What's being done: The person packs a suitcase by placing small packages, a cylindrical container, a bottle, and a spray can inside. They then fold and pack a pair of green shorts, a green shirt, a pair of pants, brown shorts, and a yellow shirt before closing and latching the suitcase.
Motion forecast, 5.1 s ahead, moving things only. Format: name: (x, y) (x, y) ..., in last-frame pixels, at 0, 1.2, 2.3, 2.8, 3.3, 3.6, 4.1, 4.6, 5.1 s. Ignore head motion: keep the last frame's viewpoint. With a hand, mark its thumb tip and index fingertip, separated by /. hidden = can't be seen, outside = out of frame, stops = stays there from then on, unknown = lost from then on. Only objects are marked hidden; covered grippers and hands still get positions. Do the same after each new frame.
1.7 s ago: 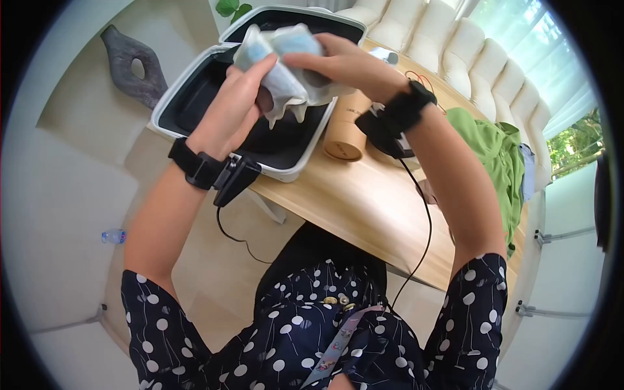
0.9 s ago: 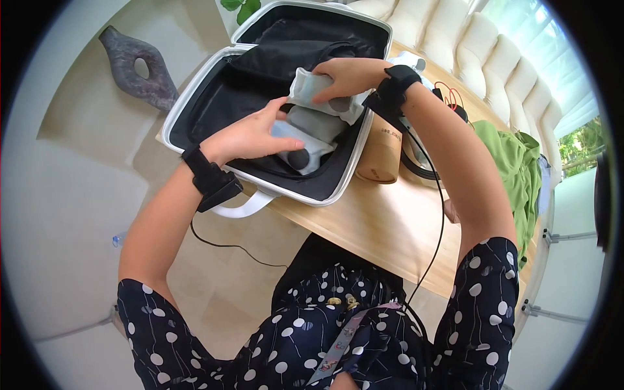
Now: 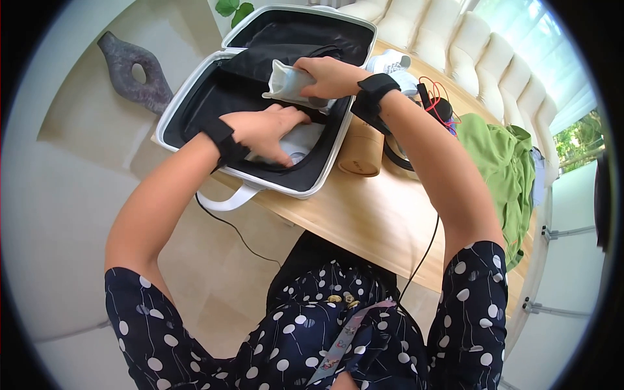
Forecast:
pale blue tissue packet: (291, 152) (270, 159) stops
pale blue tissue packet: (308, 135) (294, 143) stops
pale blue tissue packet: (297, 86) (306, 121) stops
pale blue tissue packet: hidden (393, 114) (301, 92) (303, 94) (298, 96) (316, 101) stops
black headset with red cable: (419, 132) (419, 132) (419, 132) (419, 132) (419, 132) (419, 132) (419, 132) (436, 136) (446, 134)
left hand: (286, 163)/(306, 122) (292, 157)/(313, 106) (292, 155)/(316, 113) (290, 134)/(291, 96) (285, 132)/(290, 102) (302, 137)/(299, 101) (309, 133)/(325, 98) (364, 175)/(386, 148) (376, 176)/(397, 145)
right hand: (301, 93)/(295, 71) (392, 135)/(406, 109) (313, 98)/(315, 91) (318, 102)/(316, 85) (314, 106)/(309, 99) (362, 45)/(361, 41) (465, 89)/(465, 90) (439, 141)/(448, 160) (460, 133)/(457, 152)

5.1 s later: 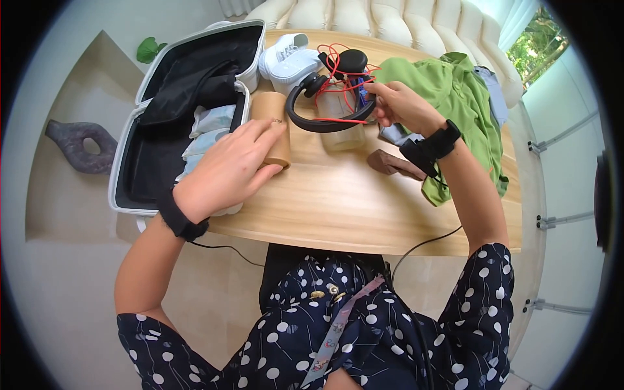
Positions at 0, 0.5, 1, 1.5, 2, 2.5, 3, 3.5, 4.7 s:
black headset with red cable: (331, 93) (330, 74) (307, 54) (293, 41) (279, 43) (268, 42) (270, 40) (271, 38) (269, 48)
frosted glass perfume bottle: (340, 121) (340, 121) (340, 121) (340, 121) (339, 122) (344, 122) (347, 131) (366, 113) (349, 160)
left hand: (274, 168)/(283, 129) (292, 80)/(294, 66) (264, 48)/(267, 41) (243, 31)/(250, 26) (238, 36)/(242, 33) (234, 40)/(231, 38) unknown
right hand: (365, 84)/(371, 104) (373, 79)/(374, 96) (344, 77)/(341, 63) (347, 74)/(343, 42) (329, 88)/(338, 85) (320, 82)/(337, 78) (311, 96)/(330, 92) (351, 77)/(332, 78) (335, 173)/(314, 153)

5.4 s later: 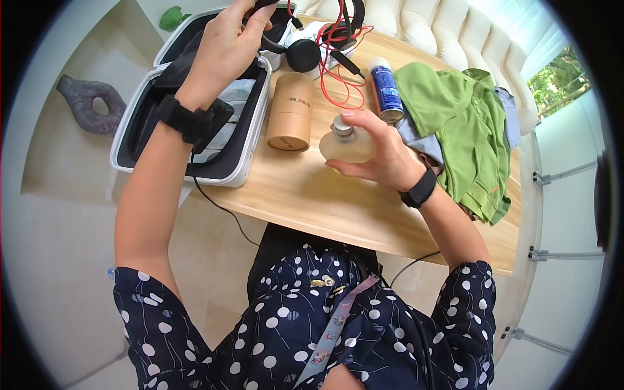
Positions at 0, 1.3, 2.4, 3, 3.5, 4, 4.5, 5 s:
black headset with red cable: (310, 29) (298, 48) (310, 42) (305, 34) (299, 9) (297, 2) (304, 2) (326, 15)
frosted glass perfume bottle: (347, 144) (344, 212) (342, 211) (364, 131) (353, 119) (353, 121) (358, 122) (358, 122)
left hand: (270, 9)/(273, 2) (259, 10)/(262, 11) (272, 17)/(271, 9) (267, 2)/outside (264, 5)/outside outside outside outside
right hand: (336, 161)/(337, 115) (351, 220)/(322, 222) (322, 230)/(307, 249) (335, 101)/(323, 77) (331, 83)/(332, 72) (331, 84)/(334, 88) (380, 10)/(386, 32) outside

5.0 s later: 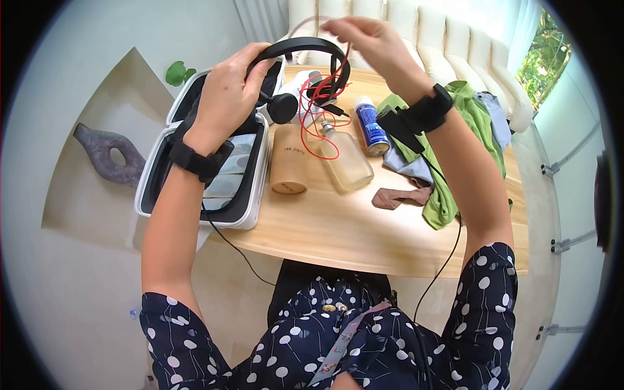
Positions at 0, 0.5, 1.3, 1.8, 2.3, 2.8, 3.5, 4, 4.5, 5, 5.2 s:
black headset with red cable: (297, 76) (268, 77) (280, 85) (291, 91) (275, 82) (273, 87) (278, 119) (271, 119) (251, 94) (245, 99) (242, 99)
left hand: (267, 60)/(268, 46) (222, 72)/(231, 74) (229, 85)/(241, 84) (241, 84)/(252, 84) (222, 85)/(234, 83) (224, 86)/(235, 82) (264, 95)/(262, 93) (261, 84)/(261, 95) (247, 58)/(243, 62) (241, 59)/(233, 59) (241, 64)/(233, 65)
right hand: (329, 30)/(322, 38) (359, 85)/(351, 92) (324, 70)/(319, 81) (335, 72)/(325, 72) (355, 60)/(349, 63) (323, 71)/(319, 80) (316, 70)/(305, 76) (339, 61)/(327, 63) (333, 61)/(325, 73) (331, 181)/(331, 137) (341, 180)/(340, 136)

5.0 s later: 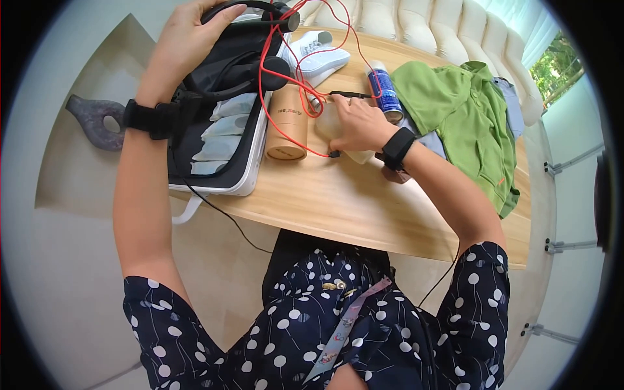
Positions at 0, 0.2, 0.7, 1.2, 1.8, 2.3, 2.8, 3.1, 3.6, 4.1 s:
black headset with red cable: (244, 51) (240, 51) (217, 41) (190, 13) outside outside (142, 38) (153, 42) (160, 48) (122, 108)
frosted glass perfume bottle: (343, 132) (350, 129) (376, 148) (361, 138) stops
left hand: (242, 6)/(232, 7) (240, 12)/(231, 15) outside outside unknown
right hand: (335, 148)/(338, 100) (347, 147)/(349, 99) (368, 161)/(378, 122) (350, 151)/(368, 118) (313, 97)/(329, 29) (250, 76)/(248, 79) outside outside outside (185, 9)/(168, 24)

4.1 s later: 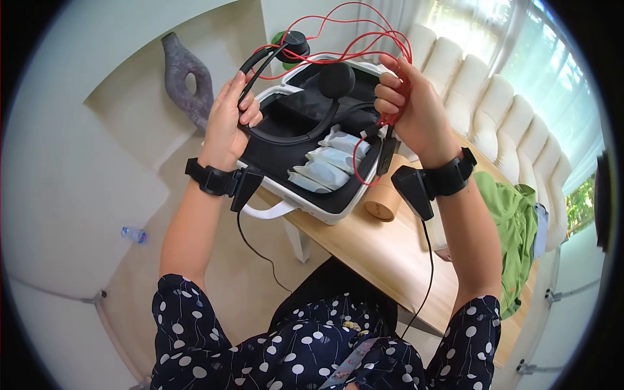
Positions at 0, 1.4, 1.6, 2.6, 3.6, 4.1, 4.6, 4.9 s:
black headset with red cable: (293, 90) (278, 126) (285, 126) (282, 142) stops
left hand: (239, 73)/(253, 78) (244, 113)/(248, 120) (256, 116)/(260, 124) (284, 158)/(288, 136) (287, 130)/(278, 109) (296, 151)/(293, 128) (291, 153)/(282, 124) (282, 156)/(291, 132)
right hand: (399, 61)/(380, 60) (314, 94)/(305, 100) (316, 96)/(307, 101) (288, 141)/(293, 143) (300, 132)/(303, 140) (308, 131)/(318, 129) (303, 142)/(304, 135) (305, 150)/(306, 145)

